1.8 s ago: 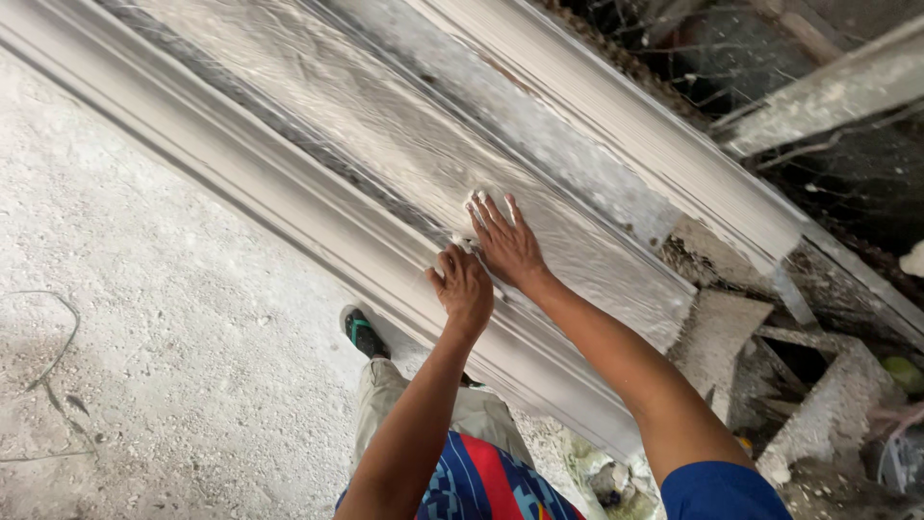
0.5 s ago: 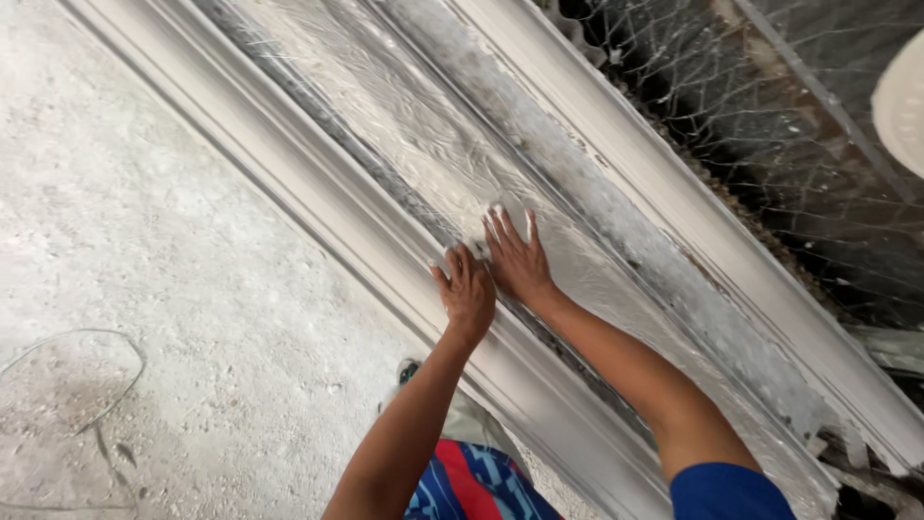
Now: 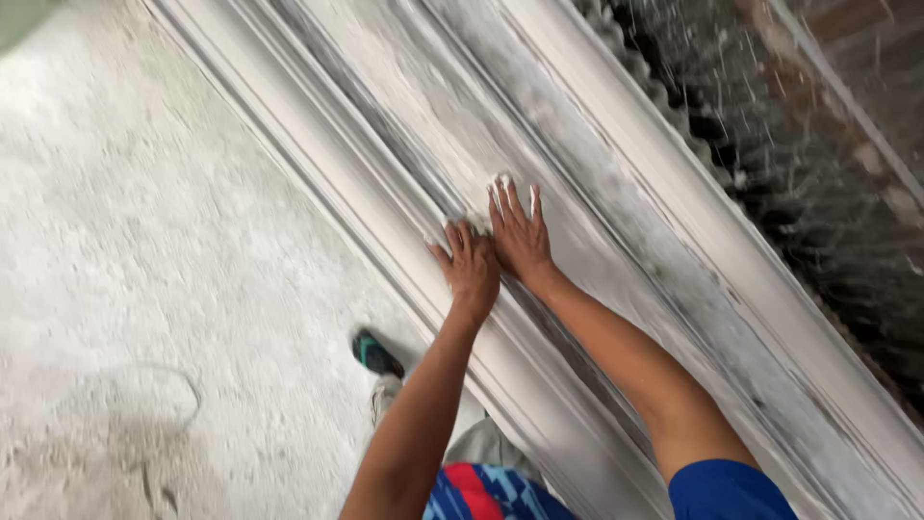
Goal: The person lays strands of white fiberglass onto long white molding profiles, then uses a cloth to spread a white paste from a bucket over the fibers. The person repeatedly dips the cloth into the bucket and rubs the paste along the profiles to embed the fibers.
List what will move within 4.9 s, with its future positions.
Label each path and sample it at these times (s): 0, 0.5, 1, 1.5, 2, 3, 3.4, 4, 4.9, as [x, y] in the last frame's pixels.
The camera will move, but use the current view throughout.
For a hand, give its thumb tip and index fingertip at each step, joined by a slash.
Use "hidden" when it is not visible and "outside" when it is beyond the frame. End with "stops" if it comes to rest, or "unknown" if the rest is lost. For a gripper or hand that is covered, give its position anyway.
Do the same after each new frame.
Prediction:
left hand: [489, 249]/[484, 230] [377, 111]/[374, 95] outside outside outside outside [281, 33]/outside [422, 255]/[397, 224] outside
right hand: [486, 230]/[490, 183] [383, 101]/[382, 47] outside outside outside outside [405, 32]/[440, 14] [552, 190]/[586, 183] outside/[823, 504]

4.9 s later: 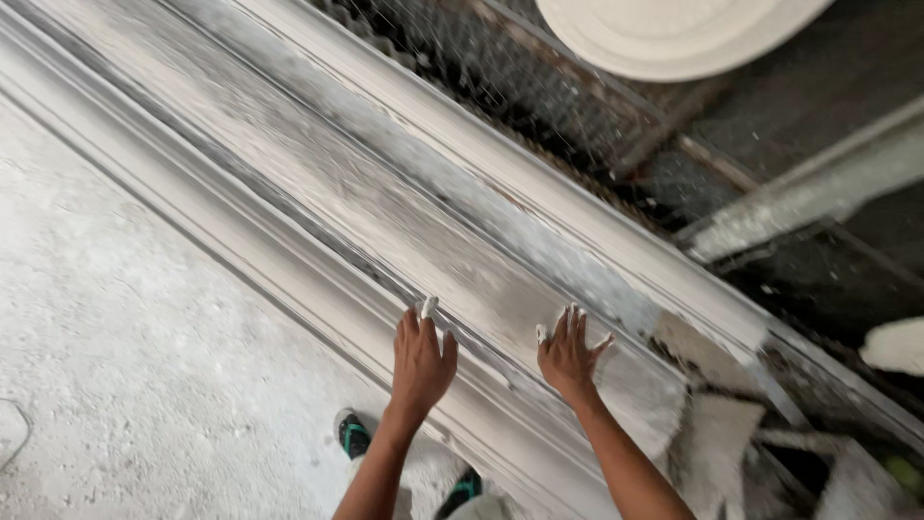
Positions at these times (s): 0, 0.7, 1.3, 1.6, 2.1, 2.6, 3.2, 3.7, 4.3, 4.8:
left hand: [448, 334]/[426, 308] [512, 386]/[496, 362] [426, 378]/[401, 344] [332, 325]/[302, 292] [105, 207]/[72, 176] outside outside outside outside outside
right hand: [540, 329]/[567, 308] [618, 430]/[630, 383] [498, 348]/[497, 303] [414, 284]/[414, 239] [270, 168]/[276, 126] [95, 45]/outside outside outside outside outside

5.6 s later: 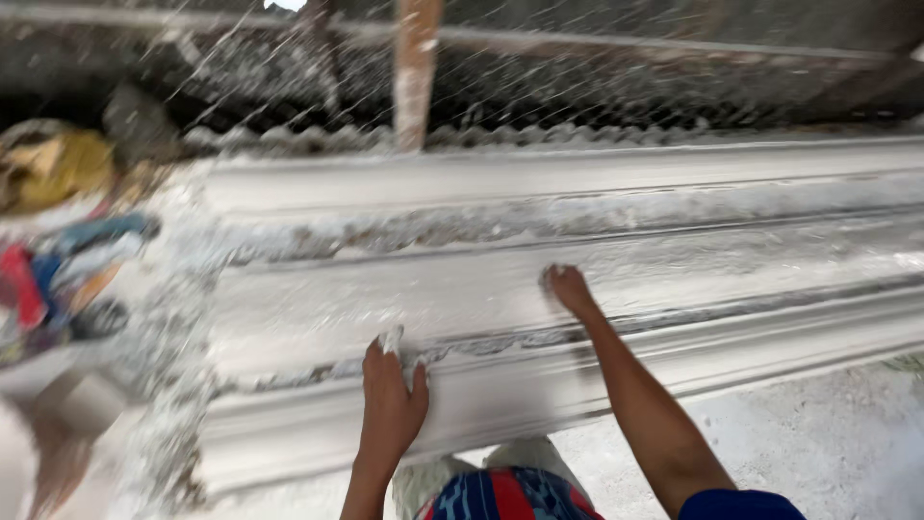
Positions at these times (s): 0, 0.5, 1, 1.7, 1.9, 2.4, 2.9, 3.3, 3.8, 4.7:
small loop of pale string: hidden outside outside outside outside [609, 259] [474, 318] [275, 341] [192, 293] [190, 310]
left hand: [421, 368]/[400, 349] [560, 298]/[542, 270] [619, 257]/[608, 221] [631, 266]/[622, 231] [638, 278]/[629, 243] [607, 301]/[590, 287] [466, 338]/[457, 328] [253, 342]/[249, 342] [172, 292]/[162, 289] [156, 321]/[154, 323]
right hand: [545, 245]/[537, 262] [670, 205]/[678, 202] outside outside outside [603, 265]/[598, 259] [478, 326]/[469, 309] [294, 349]/[277, 329] [223, 350]/[207, 301] [196, 323]/[187, 303]

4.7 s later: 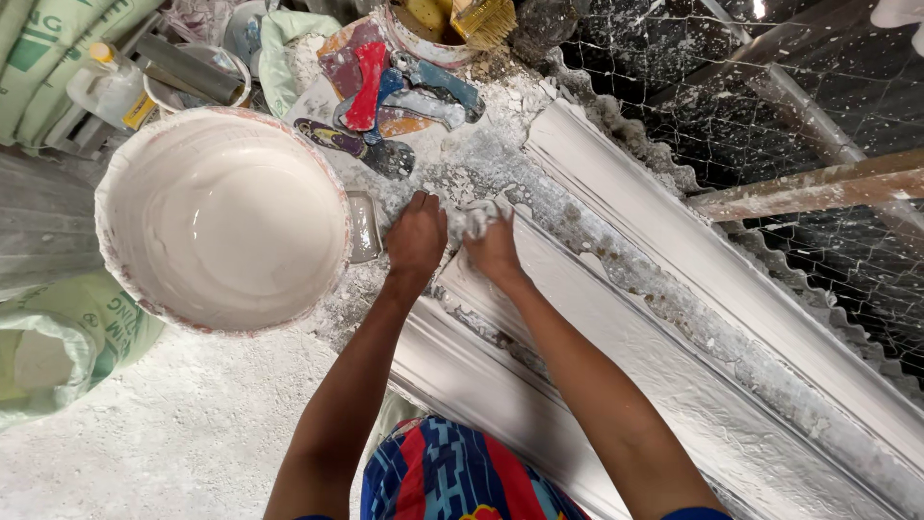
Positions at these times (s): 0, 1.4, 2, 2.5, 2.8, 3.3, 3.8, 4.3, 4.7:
small loop of pale string: [468, 218] [489, 246] hidden hidden hidden hidden hidden hidden hidden
left hand: [443, 208]/[436, 205] [473, 291]/[471, 259] [504, 297]/[492, 257] [522, 291]/[511, 253] [492, 269]/[477, 253] [494, 266]/[482, 240] [485, 267]/[473, 248] [508, 288]/[493, 272] [476, 266]/[464, 257]
right hand: [459, 229]/[463, 206] [484, 252]/[505, 249] [587, 341]/[593, 330] [610, 335]/[612, 324] [509, 234]/[523, 215] [497, 212]/[506, 211] [491, 252]/[480, 215] [509, 276]/[511, 247] [503, 294]/[515, 257]

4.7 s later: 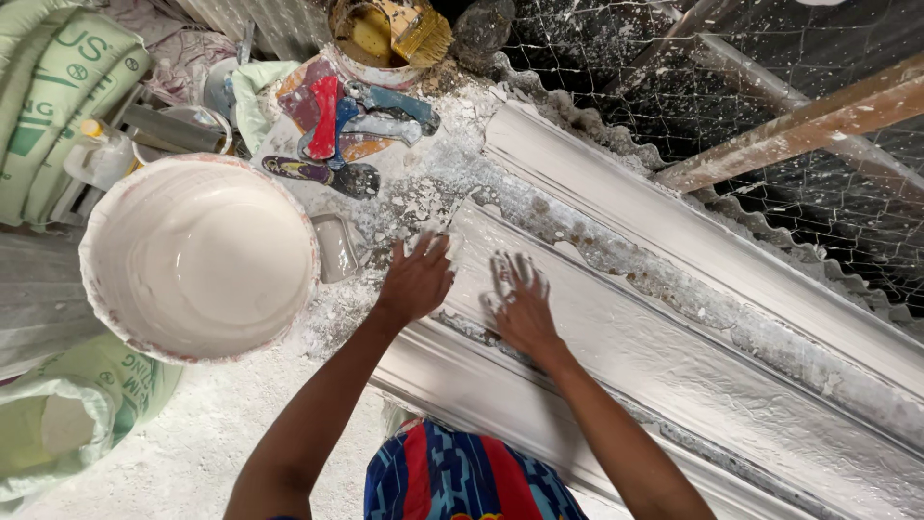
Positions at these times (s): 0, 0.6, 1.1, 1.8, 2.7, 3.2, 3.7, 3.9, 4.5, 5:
plaster-coated orange bucket: [199, 259] [199, 259] [199, 259] [199, 259] [195, 254] [219, 251] [212, 253] [208, 255] [210, 255] [217, 253]
left hand: [455, 271]/[444, 264] [493, 295]/[484, 269] [439, 293]/[426, 279] [460, 274]/[447, 258] [119, 276]/[96, 274] [135, 234]/[131, 238] [140, 225]/[139, 232] [146, 229]/[147, 238] stops
right hand: [486, 294]/[494, 257] [575, 343]/[594, 307] [531, 336]/[539, 306] [488, 303]/[498, 283] [332, 263]/[321, 241] [248, 282]/[262, 262] [256, 274]/[276, 274] [304, 296]/[315, 296] [296, 267]/[284, 241] [272, 287]/[286, 287]

